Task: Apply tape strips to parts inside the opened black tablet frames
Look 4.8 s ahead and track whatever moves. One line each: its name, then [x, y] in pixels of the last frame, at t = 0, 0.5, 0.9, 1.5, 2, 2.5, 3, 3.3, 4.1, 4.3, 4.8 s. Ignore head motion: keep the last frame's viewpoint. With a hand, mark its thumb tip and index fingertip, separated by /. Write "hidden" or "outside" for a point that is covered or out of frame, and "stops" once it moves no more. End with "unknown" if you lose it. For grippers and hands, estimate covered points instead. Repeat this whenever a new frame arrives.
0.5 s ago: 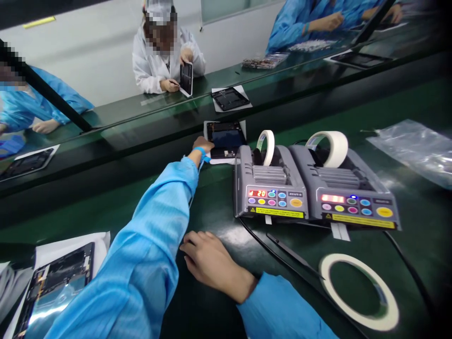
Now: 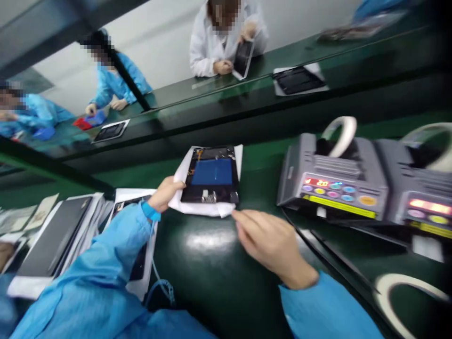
opened black tablet frame with white liner sheet: [212, 174] [213, 243] [210, 242] [218, 239] [222, 246] stops
small white tape strip: [321, 213] [321, 213] [321, 213] [321, 213] [321, 213] [259, 225] [245, 220] [248, 215] [246, 220] [247, 223] [247, 227]
left hand: [191, 180]/[192, 182] [194, 298]/[190, 265] [174, 283]/[183, 276] [214, 297]/[221, 291] [215, 303]/[224, 300] outside [242, 270]/[243, 271] [245, 229]/[239, 226] [237, 222]/[236, 225] [240, 223]/[239, 226] [245, 223]/[243, 227]
right hand: [239, 224]/[230, 215] [248, 229]/[246, 214] [247, 227]/[245, 213] [248, 219]/[246, 209] [330, 223]/[336, 212] [266, 231]/[266, 230] [251, 223]/[249, 220] [252, 218]/[248, 214] [251, 222]/[246, 217] [251, 224]/[246, 220] [250, 227]/[247, 218]

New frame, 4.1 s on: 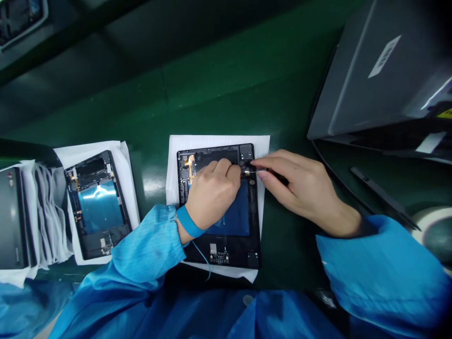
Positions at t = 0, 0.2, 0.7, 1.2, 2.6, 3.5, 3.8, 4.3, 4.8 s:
small white tape strip: [252, 172] [255, 175] [252, 181] [243, 183] [244, 166] hidden hidden [247, 161] [247, 161]
left hand: [236, 174]/[234, 176] [241, 174]/[239, 177] [248, 174]/[245, 177] [244, 174]/[240, 176] [237, 183]/[239, 177] [237, 184]/[237, 179] [237, 183]/[238, 171] [239, 174]/[241, 161] [223, 205]/[228, 185]
right hand: [260, 173]/[250, 166] [260, 176]/[250, 169] [257, 180]/[250, 166] [250, 185]/[247, 165] [254, 172]/[253, 161] [247, 177]/[247, 172] [248, 187]/[244, 165] outside unknown

